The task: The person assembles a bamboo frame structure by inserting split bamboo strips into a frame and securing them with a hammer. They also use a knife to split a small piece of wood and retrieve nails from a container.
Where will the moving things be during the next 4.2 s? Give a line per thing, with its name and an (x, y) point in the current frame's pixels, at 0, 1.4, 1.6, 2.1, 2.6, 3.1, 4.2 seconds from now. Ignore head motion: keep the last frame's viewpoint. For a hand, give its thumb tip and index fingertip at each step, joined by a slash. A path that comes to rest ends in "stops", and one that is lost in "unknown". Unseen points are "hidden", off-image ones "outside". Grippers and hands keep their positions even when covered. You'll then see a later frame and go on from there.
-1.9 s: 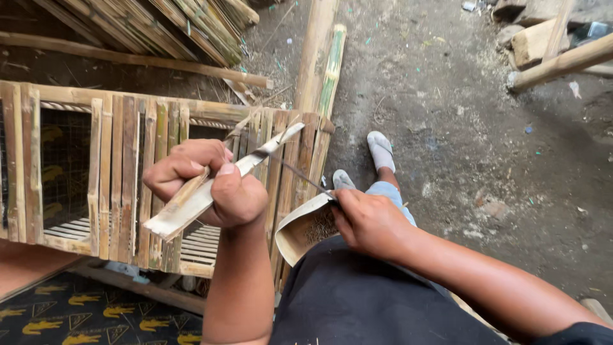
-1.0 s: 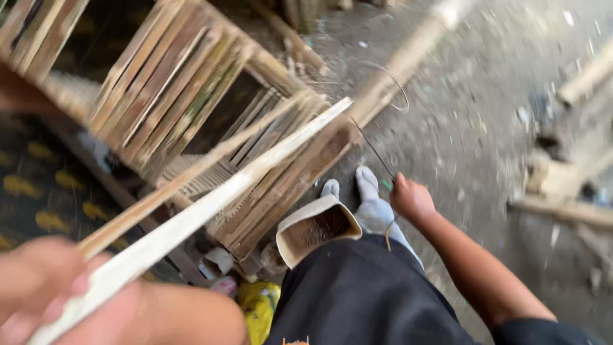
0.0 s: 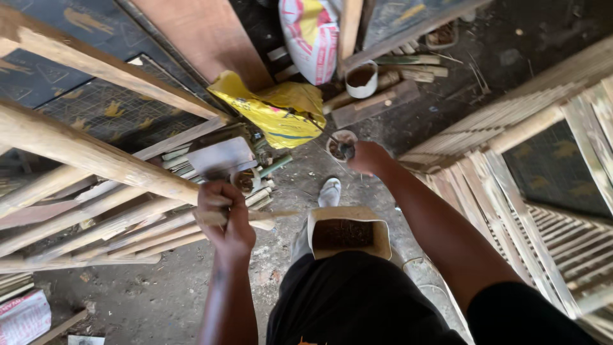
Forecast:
thin pale bamboo strip: (244, 217) (544, 270) outside outside outside outside outside
thin tan bamboo strip: hidden (524, 253) outside outside outside outside outside
left hand: (236, 203)/(228, 209) outside outside outside outside outside outside
right hand: (350, 164)/(352, 156) outside outside outside outside outside outside

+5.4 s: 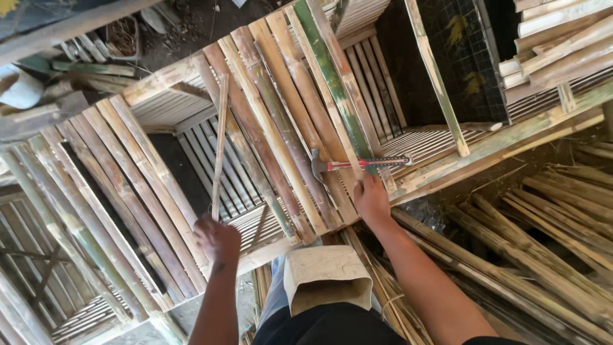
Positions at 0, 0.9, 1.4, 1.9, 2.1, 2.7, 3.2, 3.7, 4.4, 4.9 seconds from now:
thin pale bamboo strip: (219, 158) (219, 178) stops
thin tan bamboo strip: (328, 101) (319, 119) (319, 108) (323, 113) (323, 113) (323, 113) (329, 107) (348, 121) (314, 105) (325, 106)
red-handled claw hammer: (356, 164) (373, 170) (446, 166) (433, 145) (427, 142) (400, 99) (375, 55) (340, 85) (379, 72) outside
left hand: (223, 227)/(207, 216) (351, 173)/(346, 167) (357, 171)/(356, 172) (432, 216)/(427, 211) (426, 209)/(420, 199) (403, 195)/(408, 187) (300, 41)/(294, 37) (346, 132)/(345, 126) (337, 108)/(337, 108) (344, 119)/(343, 118)
right hand: (357, 183)/(364, 173) (385, 169)/(381, 159) (466, 177)/(464, 162) (445, 160)/(447, 151) (440, 158)/(440, 149) (420, 126)/(413, 129) (389, 82)/(392, 82) (352, 115)/(357, 109) (387, 118)/(390, 111) (436, 33)/(443, 17)

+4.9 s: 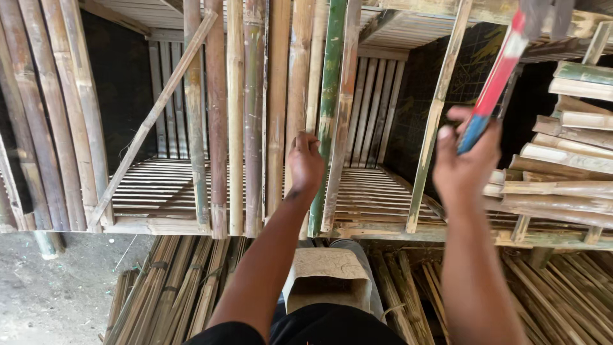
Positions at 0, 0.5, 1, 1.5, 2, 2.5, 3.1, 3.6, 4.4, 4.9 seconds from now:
thin tan bamboo strip: (314, 105) (312, 112) (312, 115) (311, 114) (312, 107) (320, 7) (324, 9) (323, 6) (325, 16) (324, 17)
red-handled claw hammer: (498, 79) (405, 153) (391, 145) (385, 142) (385, 128) (386, 89) (367, 26) (378, 56) (349, 24) (374, 17)
left hand: (314, 142)/(314, 140) (314, 152)/(314, 143) (308, 155)/(309, 142) (312, 160)/(312, 154) (315, 131)/(315, 129) (321, 0)/outside outside (328, 7)/outside (324, 22)/(316, 14) (324, 18)/(313, 8)
right hand: (445, 123)/(461, 111) (380, 192)/(388, 192) (374, 185)/(383, 184) (370, 182)/(378, 179) (372, 168)/(380, 166) (376, 130)/(383, 132) (368, 69)/(367, 79) (376, 90)/(373, 107) (350, 60)/(354, 70) (367, 62)/(363, 69)

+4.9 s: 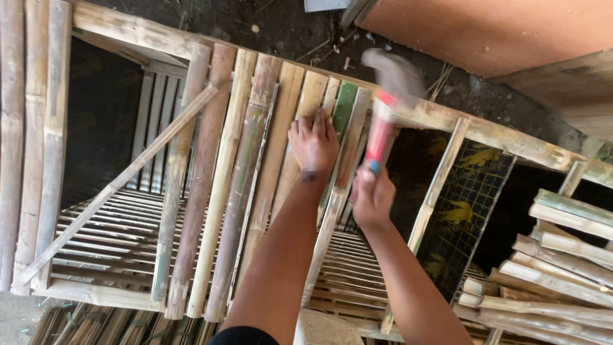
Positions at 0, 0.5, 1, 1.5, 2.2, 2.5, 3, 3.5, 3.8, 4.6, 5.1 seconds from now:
thin tan bamboo strip: (329, 101) (329, 102) (303, 213) stops
red-handled claw hammer: (379, 129) (362, 135) (404, 279) (369, 313) (317, 332) (324, 335) (312, 336) outside outside (315, 317) (477, 325)
left hand: (329, 114)/(320, 103) (327, 120)/(320, 113) outside outside outside (272, 328)/(268, 329) (273, 325)/(269, 327) (270, 324)/(268, 323) (268, 317)/(270, 317) (302, 340)/(302, 333) outside/(390, 335)
right hand: (367, 173)/(361, 172) (348, 170)/(350, 173) (398, 311)/(394, 303) (379, 338)/(387, 330) outside/(341, 336) outside outside outside outside (332, 329)/(337, 316) (466, 330)/(468, 333)

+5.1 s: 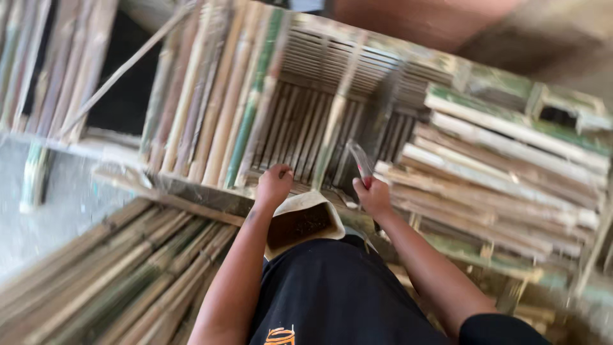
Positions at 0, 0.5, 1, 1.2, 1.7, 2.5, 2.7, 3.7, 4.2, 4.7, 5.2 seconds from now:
red-handled claw hammer: (366, 178) (399, 252) (452, 273) (493, 268) (529, 270) (554, 235) (569, 226) (478, 153) (494, 150) (578, 170) (611, 232)
bunch of short bamboo slats: (498, 172) (498, 172) (498, 172) (498, 172) (498, 172) (498, 172) (498, 172) (474, 175) (510, 180) (562, 198) (550, 200)
wide brown bamboo slat: hidden hidden hidden hidden (473, 229) hidden hidden (467, 198) (504, 197) (560, 218) (503, 234)
left hand: (290, 173)/(287, 168) (348, 196)/(348, 193) (377, 184)/(360, 188) (375, 179)/(356, 180) (391, 168)/(366, 165) (406, 179)/(382, 177) (406, 183)/(381, 181) (470, 190)/(461, 185) (499, 187)/(492, 177) (557, 198)/(536, 203) (503, 233)/(499, 230)
right hand: (356, 180)/(363, 190) (394, 248)/(391, 258) (445, 270)/(446, 272) (486, 264)/(484, 266) (519, 268)/(518, 267) (543, 235)/(542, 234) (558, 228)/(555, 228) (474, 159)/(476, 160) (490, 164)/(488, 166) (574, 178)/(569, 173) (608, 232)/(607, 227)

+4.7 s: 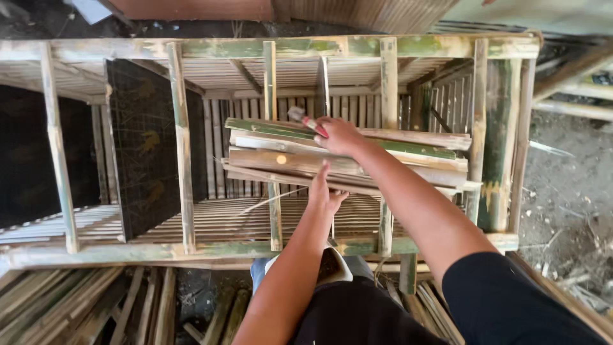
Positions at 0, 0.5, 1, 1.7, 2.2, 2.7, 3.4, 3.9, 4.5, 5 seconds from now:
red-handled claw hammer: (321, 130) (375, 188) (288, 214) (144, 211) (152, 225) (137, 230) (94, 192) (113, 155) (122, 102) (123, 79)
wide brown bamboo slat: (335, 185) (309, 212) (189, 197) (80, 144) (138, 152) (129, 149) (84, 165) (84, 165) (84, 165) (98, 48)
left hand: (329, 163)/(326, 171) (303, 212)/(304, 208) (219, 203)/(223, 196) (86, 159)/(89, 153) (138, 166)/(138, 159) (131, 167)/(130, 159) (104, 294)/(114, 283) (72, 294)/(73, 293) (61, 84)/(59, 77) (86, 44)/(85, 39)
right hand: (316, 142)/(318, 135) (368, 191)/(373, 184) (276, 220)/(281, 211) (133, 213)/(140, 212) (142, 223)/(150, 222) (126, 228)/(136, 225) (84, 209)/(98, 211) (102, 184)/(120, 193) (119, 127)/(135, 138) (118, 102)/(138, 109)

